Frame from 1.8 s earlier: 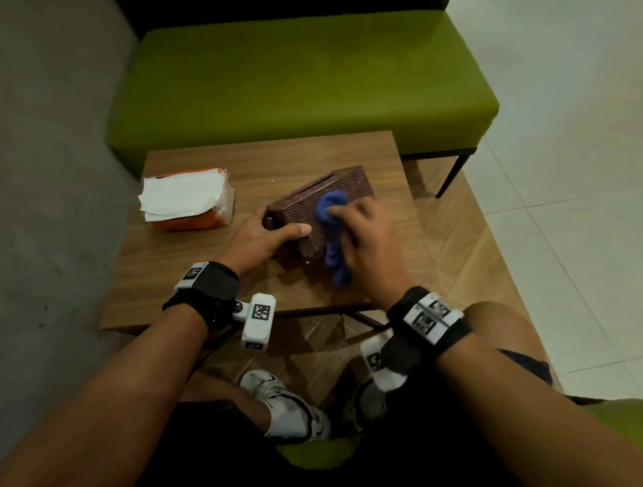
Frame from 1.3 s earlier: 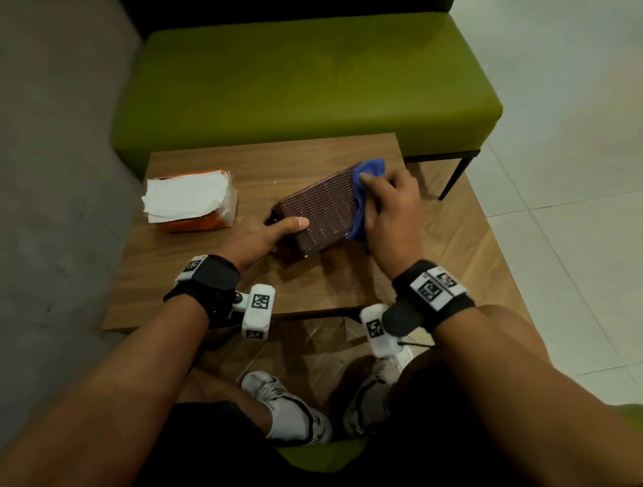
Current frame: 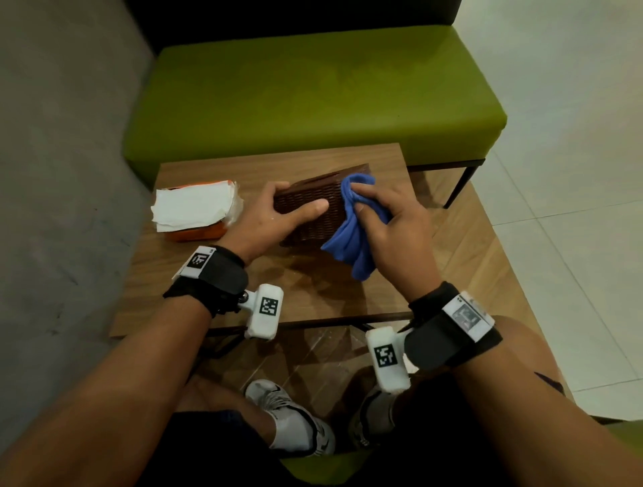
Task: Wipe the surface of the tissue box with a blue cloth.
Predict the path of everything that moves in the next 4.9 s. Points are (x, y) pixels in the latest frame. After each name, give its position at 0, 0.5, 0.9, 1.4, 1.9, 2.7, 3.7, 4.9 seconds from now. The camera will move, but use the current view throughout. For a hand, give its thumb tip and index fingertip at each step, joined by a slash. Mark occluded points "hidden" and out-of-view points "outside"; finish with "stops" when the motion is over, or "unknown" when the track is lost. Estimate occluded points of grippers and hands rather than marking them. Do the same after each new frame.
brown woven tissue box: (321, 206) (313, 208) (312, 207) (317, 212) (318, 212) (293, 221) (307, 227) (316, 229)
blue cloth: (353, 227) (339, 230) (326, 229) (350, 207) (359, 211) (333, 228) (360, 226) (375, 238)
left hand: (320, 200)/(294, 186) (314, 224)/(286, 201) (312, 239)/(303, 204) (291, 236)/(303, 195) (287, 229)/(301, 191) (282, 212)/(291, 194) (269, 220)/(281, 203) (292, 231)/(306, 207)
right hand: (362, 204)/(356, 185) (345, 212)/(337, 197) (330, 212)/(320, 196) (358, 187)/(348, 176) (368, 182)/(355, 170) (334, 203)/(326, 187) (363, 203)/(355, 191) (378, 214)/(367, 197)

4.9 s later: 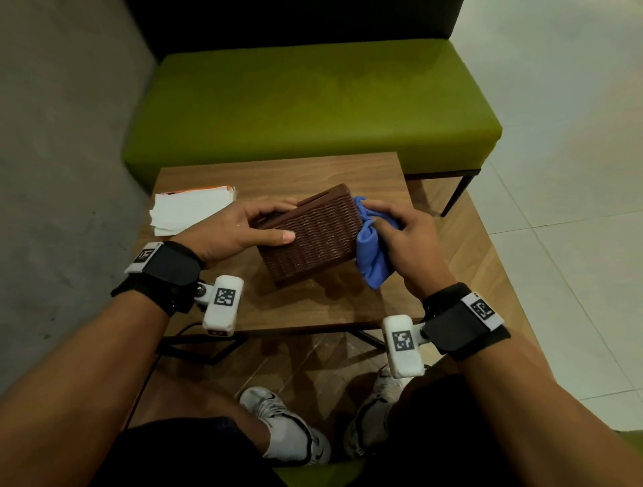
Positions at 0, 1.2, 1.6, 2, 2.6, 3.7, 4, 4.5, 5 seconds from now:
brown woven tissue box: (313, 235) (296, 240) (309, 240) (316, 230) (305, 234) (312, 216) (299, 216) (290, 208) (307, 208)
blue cloth: (372, 245) (317, 243) (363, 231) (368, 222) (344, 223) (350, 221) (327, 223) (313, 225) (350, 202)
left hand: (289, 237)/(303, 213) (277, 248)/(295, 219) (278, 226)/(289, 208) (321, 244)/(294, 176) (314, 258)/(303, 192) (309, 255)/(287, 172) (310, 253)/(288, 194) (301, 255)/(274, 201) (288, 222)/(272, 195)
right hand: (375, 221)/(364, 205) (320, 219)/(306, 210) (369, 201)/(358, 190) (376, 201)/(369, 189) (355, 206)/(343, 192) (368, 198)/(360, 183) (342, 208)/(334, 191) (340, 203)/(325, 183) (360, 212)/(363, 179)

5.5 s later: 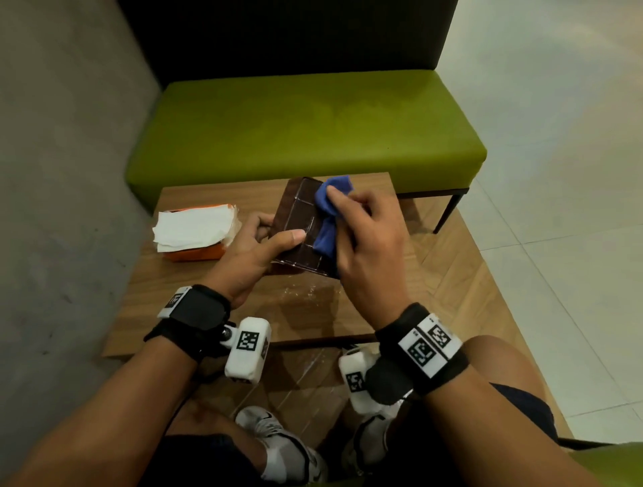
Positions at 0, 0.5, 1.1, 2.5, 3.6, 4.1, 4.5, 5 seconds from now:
brown woven tissue box: (307, 226) (312, 234) (306, 214) (320, 252) (323, 237) (317, 235) (317, 216) (311, 232)
blue cloth: (329, 211) (327, 202) (322, 210) (301, 281) (316, 297) (295, 299) (294, 284) (297, 289)
left hand: (299, 234)/(285, 226) (309, 240)/(291, 230) (305, 222)/(294, 212) (304, 231)/(313, 246) (292, 221)/(287, 229) (284, 223)/(284, 232) (286, 212)/(288, 227) (269, 225)/(280, 235)
right hand: (345, 220)/(337, 194) (345, 210)/(334, 188) (339, 205)/(328, 187) (313, 276)/(296, 268) (327, 290)/(315, 278) (305, 291)/(293, 281) (309, 276)/(295, 266) (312, 282)/(303, 264)

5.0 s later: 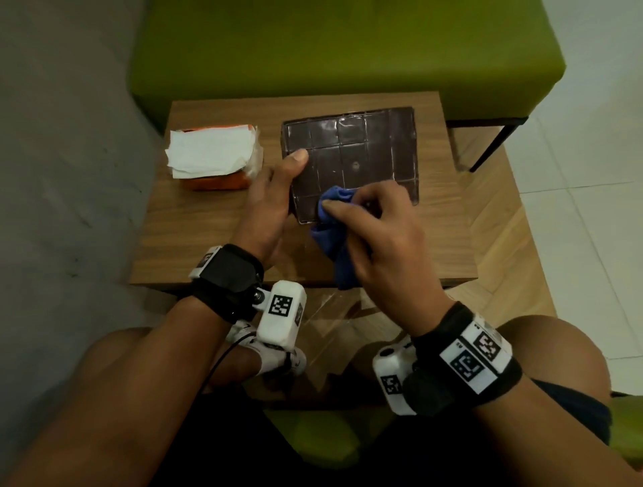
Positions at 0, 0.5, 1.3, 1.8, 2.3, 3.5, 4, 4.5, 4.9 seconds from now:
brown woven tissue box: (351, 164) (349, 148) (354, 141) (346, 160) (355, 163) (362, 144) (352, 181) (360, 191) (347, 200)
blue cloth: (334, 231) (350, 183) (328, 225) (417, 196) (413, 175) (349, 173) (368, 194) (354, 237) (372, 222)
left hand: (303, 152)/(311, 165) (308, 153)/(305, 166) (309, 153)/(308, 165) (314, 203)/(296, 152) (319, 175)/(312, 160) (322, 173)/(319, 147) (333, 208)/(329, 173) (327, 224)/(323, 191) (325, 222)/(321, 188)
right hand: (351, 224)/(341, 202) (361, 196)/(354, 176) (343, 224)/(337, 211) (441, 169)/(434, 144) (423, 180)/(414, 156) (363, 190)/(355, 173) (380, 175)/(371, 163) (362, 212)/(353, 203) (382, 197)/(369, 182)

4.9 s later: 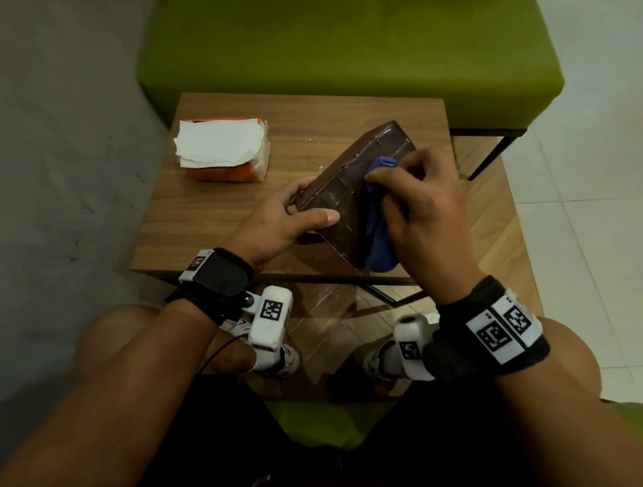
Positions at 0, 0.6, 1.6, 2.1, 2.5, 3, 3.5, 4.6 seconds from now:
brown woven tissue box: (354, 195) (336, 195) (336, 184) (335, 176) (333, 186) (327, 196) (344, 209) (345, 203)
blue cloth: (379, 216) (354, 203) (373, 190) (341, 178) (362, 180) (340, 146) (317, 183) (376, 196)
left hand: (333, 214)/(328, 182) (313, 216)/(312, 188) (332, 204)/(302, 164) (334, 209)/(305, 165) (336, 215)/(307, 169) (345, 226)/(319, 178) (350, 238)/(323, 179) (354, 238)/(325, 180)
right hand: (389, 193)/(378, 178) (364, 185)/(358, 170) (388, 178)/(381, 158) (354, 197)/(347, 178) (381, 162)/(374, 143) (349, 163)/(341, 149) (327, 175)/(315, 172) (401, 174)/(396, 154)

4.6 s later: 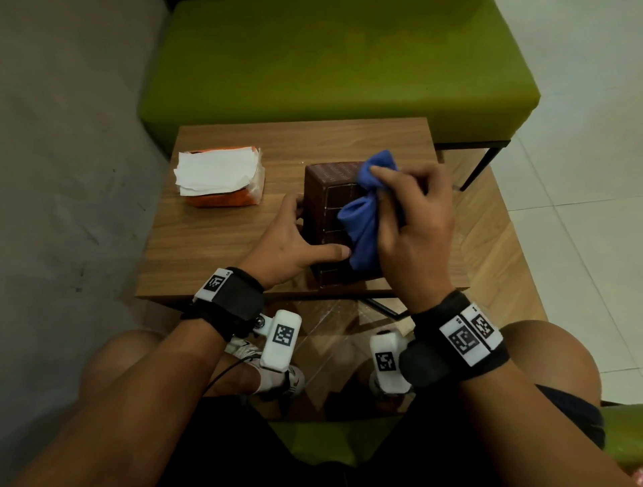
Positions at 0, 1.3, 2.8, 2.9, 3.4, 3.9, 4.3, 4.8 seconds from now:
brown woven tissue box: (337, 221) (340, 206) (336, 207) (329, 200) (335, 215) (336, 199) (330, 188) (327, 174)
blue cloth: (364, 213) (383, 214) (367, 203) (362, 193) (363, 196) (331, 227) (329, 241) (357, 261)
left hand: (347, 254)/(318, 201) (341, 243)/(307, 192) (325, 221)/(316, 196) (321, 215)/(312, 192) (329, 217)/(324, 210) (322, 204)/(315, 204) (313, 193)/(306, 191) (313, 180)/(311, 178)
right hand: (385, 191)/(379, 174) (409, 192)/(403, 177) (382, 173)/(377, 164) (380, 157)/(374, 147) (374, 162)/(370, 160) (335, 206)/(333, 202) (338, 251)/(331, 239) (379, 240)/(372, 223)

